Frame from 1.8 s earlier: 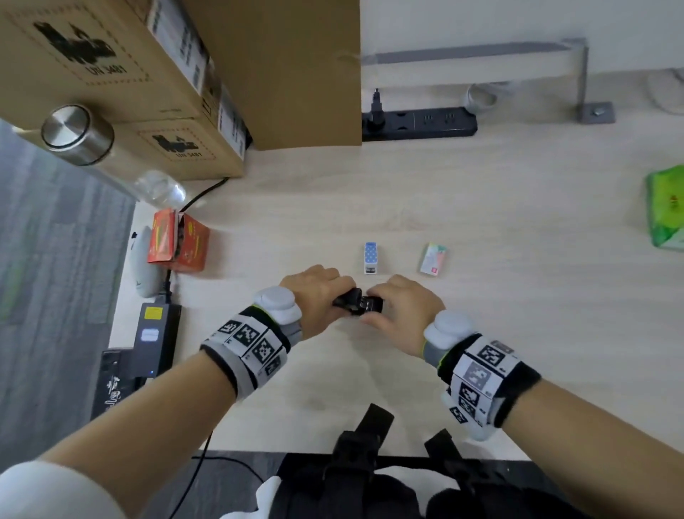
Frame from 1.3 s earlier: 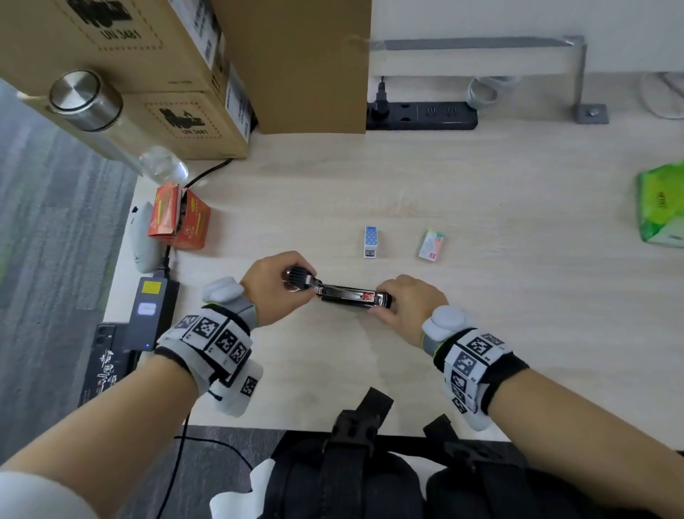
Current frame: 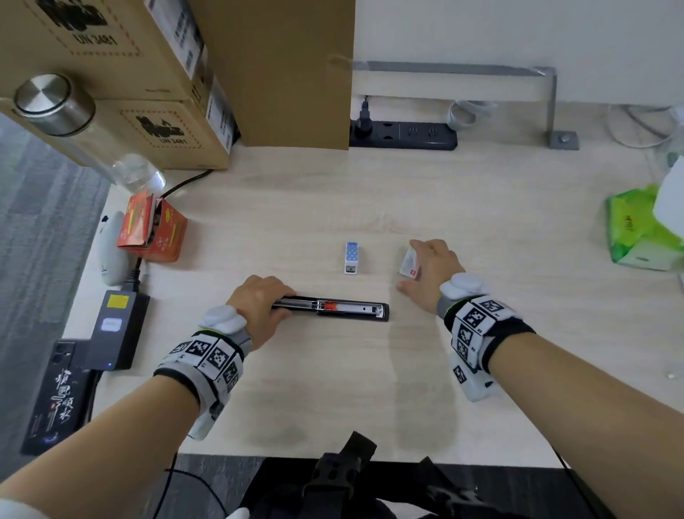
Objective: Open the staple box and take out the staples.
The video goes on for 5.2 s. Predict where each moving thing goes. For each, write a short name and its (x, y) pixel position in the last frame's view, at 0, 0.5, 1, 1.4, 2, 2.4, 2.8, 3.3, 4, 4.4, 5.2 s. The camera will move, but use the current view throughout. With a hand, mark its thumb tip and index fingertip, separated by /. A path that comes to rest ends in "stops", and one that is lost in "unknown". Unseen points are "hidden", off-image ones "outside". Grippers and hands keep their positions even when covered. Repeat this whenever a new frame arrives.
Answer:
white and pink staple box: (410, 262) (400, 275) (356, 325) (347, 329) (353, 328) (358, 327) (353, 332) (344, 343) (337, 344) stops
left hand: (290, 312)/(292, 295) (316, 305)/(313, 277) (344, 320)/(352, 311) (348, 336)/(353, 308) (350, 341)/(350, 314) (343, 338)/(341, 327) (336, 344)/(322, 315) (338, 353)/(339, 334) (333, 350)/(334, 332) (333, 349)/(335, 332) (341, 334)/(341, 312)
right hand: (399, 283)/(414, 243) (392, 290)/(403, 255) (341, 350)/(358, 300) (354, 352)/(350, 318) (360, 342)/(362, 320) (362, 342)/(365, 320) (357, 346)/(360, 324) (350, 358)/(356, 328) (350, 344)/(350, 339) (350, 347)/(347, 340) (371, 315)/(369, 309)

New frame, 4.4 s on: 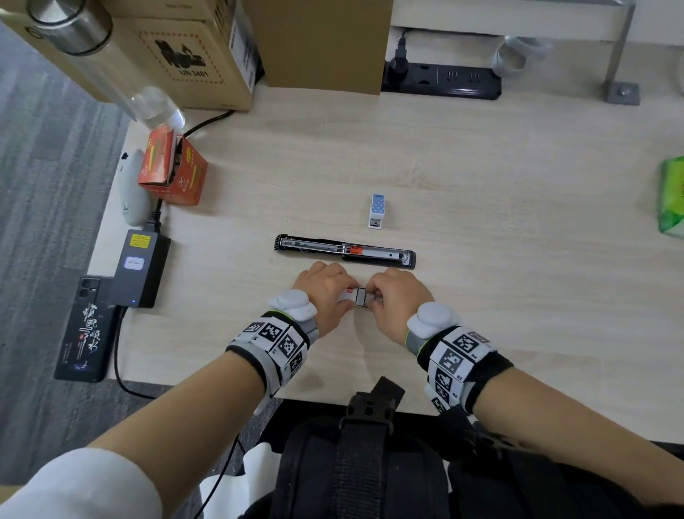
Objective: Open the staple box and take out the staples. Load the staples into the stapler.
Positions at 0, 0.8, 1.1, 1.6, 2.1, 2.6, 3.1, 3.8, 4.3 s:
strip of staples: hidden (394, 267) (380, 264) (394, 250) (376, 252) (372, 253) stops
left hand: (354, 302)/(356, 286) (364, 287)/(365, 265) (377, 270)/(375, 266) (350, 259)/(348, 246) (348, 252)/(351, 240) (349, 251)/(350, 240) (354, 264)/(354, 239) (359, 306)/(360, 287) (359, 309)/(360, 289)
right hand: (371, 301)/(368, 294) (396, 269)/(394, 262) (382, 268)/(378, 261) (392, 255)/(391, 250) (380, 258)/(376, 251) (379, 271)/(383, 258) (383, 269)/(381, 262) (382, 303)/(384, 302) (380, 299)/(383, 302)

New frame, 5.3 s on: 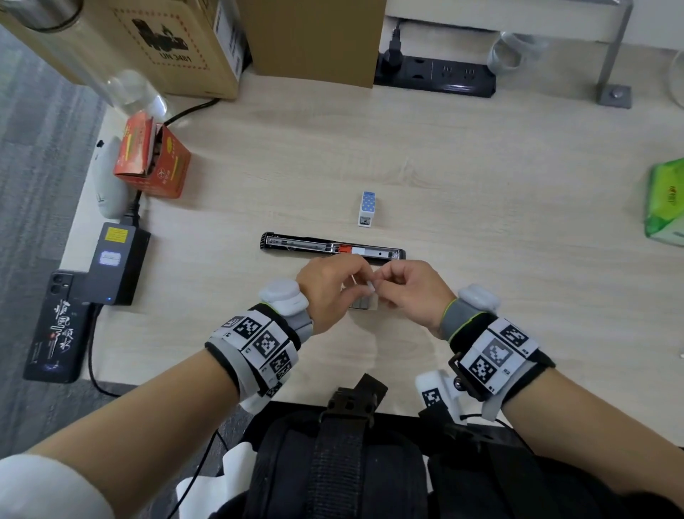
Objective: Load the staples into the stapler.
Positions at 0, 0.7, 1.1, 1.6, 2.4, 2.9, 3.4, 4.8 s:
white and pink staple box: (360, 302) (346, 298) (346, 298) (346, 298) (346, 298) (346, 298) (350, 299) (357, 300)
strip of staples: (372, 285) (361, 275) (363, 266) (373, 251) (372, 252) hidden hidden hidden
left hand: (370, 288)/(370, 282) (365, 269)/(360, 283) (356, 253)/(359, 265) (349, 252)/(352, 235) (350, 249)/(352, 241) (349, 254)/(353, 238) (351, 317)/(350, 289) (368, 299)/(360, 294)
right hand: (374, 285)/(371, 289) (365, 281)/(362, 274) (369, 272)/(365, 262) (375, 256)/(376, 250) (379, 265)/(383, 259) (380, 267)/(381, 259) (363, 301)/(367, 304) (375, 296)/(382, 308)

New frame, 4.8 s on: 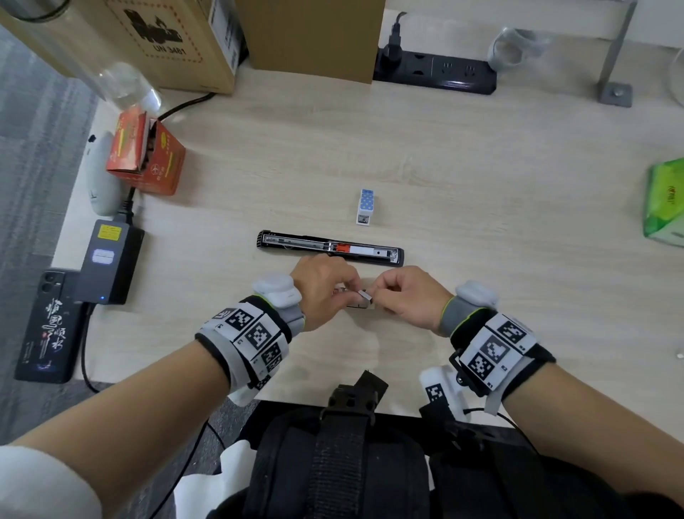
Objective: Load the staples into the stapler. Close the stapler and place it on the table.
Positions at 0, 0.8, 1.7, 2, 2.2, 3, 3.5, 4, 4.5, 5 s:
black stapler: (330, 247) (330, 247) (347, 247) (346, 247) (346, 247) (332, 246) (368, 245) (391, 252) stops
strip of staples: (366, 295) (368, 279) (384, 250) (382, 252) hidden hidden hidden hidden hidden hidden
left hand: (366, 299)/(357, 294) (363, 271)/(360, 285) (354, 248)/(359, 238) (353, 247)/(358, 239) (353, 248)/(358, 239) (282, 248)/(278, 232) (360, 249)/(357, 232) (389, 259)/(389, 250) (391, 258)/(385, 253) (378, 255)/(384, 246)
right hand: (373, 296)/(380, 307) (370, 286)/(367, 277) (388, 256)/(386, 250) (390, 258)/(392, 254) (390, 263)/(389, 261) (391, 264)/(389, 249) (391, 263)/(391, 248) (392, 273)/(397, 253) (391, 271)/(397, 253) (390, 276)/(397, 251)

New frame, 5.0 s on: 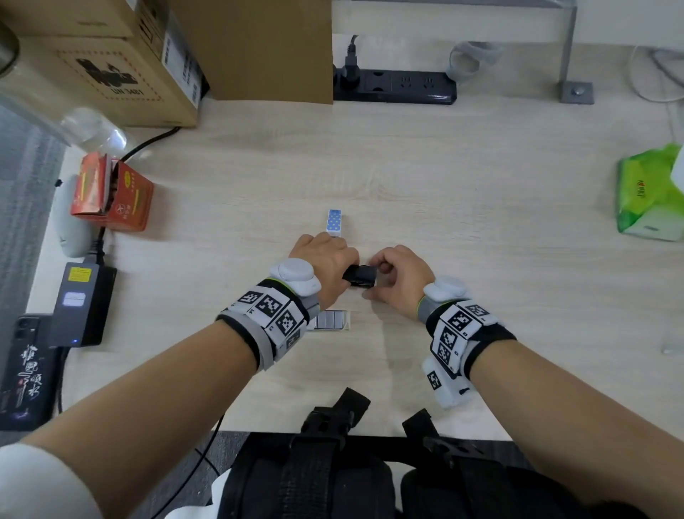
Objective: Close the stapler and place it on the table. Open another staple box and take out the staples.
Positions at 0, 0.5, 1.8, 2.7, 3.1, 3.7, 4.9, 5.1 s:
black stapler: (359, 276) (313, 266) (293, 207) (285, 211) stops
small blue and white stapler: (335, 223) (335, 223) (335, 223) (336, 227) (350, 258) (341, 275) (318, 284) (321, 285)
left hand: (348, 276)/(354, 265) (292, 262)/(318, 244) (291, 238)/(293, 208) (319, 232)/(348, 219) (338, 254)/(346, 244) (341, 280)/(340, 265) (303, 293)/(309, 273) (313, 304)/(311, 279)
right hand: (364, 295)/(369, 268) (362, 289)/(370, 270) (359, 285)/(370, 272) (359, 286)/(370, 273) (357, 266)/(367, 258) (355, 277)/(358, 276) (341, 290)/(343, 280) (341, 292)/(340, 286)

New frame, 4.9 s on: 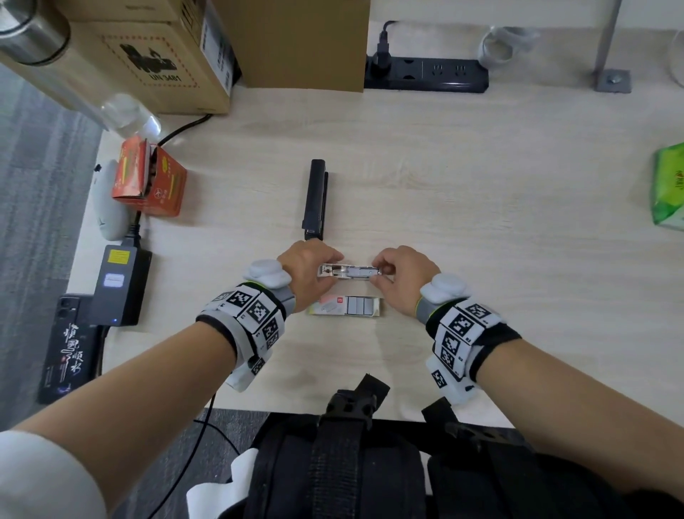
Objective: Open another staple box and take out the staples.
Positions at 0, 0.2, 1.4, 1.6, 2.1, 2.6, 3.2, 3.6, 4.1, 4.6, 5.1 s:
small blue and white stapler: (348, 271) (353, 271) (346, 270) (346, 270) (355, 278) (352, 270) (351, 271) (350, 272) (355, 271) (372, 273) (373, 271)
left hand: (334, 278)/(340, 260) (346, 289)/(344, 264) (344, 310)/(347, 295) (350, 312)/(348, 286) (366, 281)/(366, 274) (332, 276)/(334, 255) (333, 275)/(334, 259) (333, 274)/(334, 259) (343, 274)/(342, 253) (378, 280)/(376, 259) (373, 274)/(365, 269)
right hand: (371, 276)/(373, 267) (372, 278)/(371, 272) (351, 307)/(354, 306) (361, 298)/(366, 299) (369, 281)/(370, 272) (374, 274)/(373, 267) (371, 275)/(370, 269) (377, 269)/(373, 268) (369, 278)/(370, 267) (385, 279)/(379, 273) (384, 281)/(384, 280)

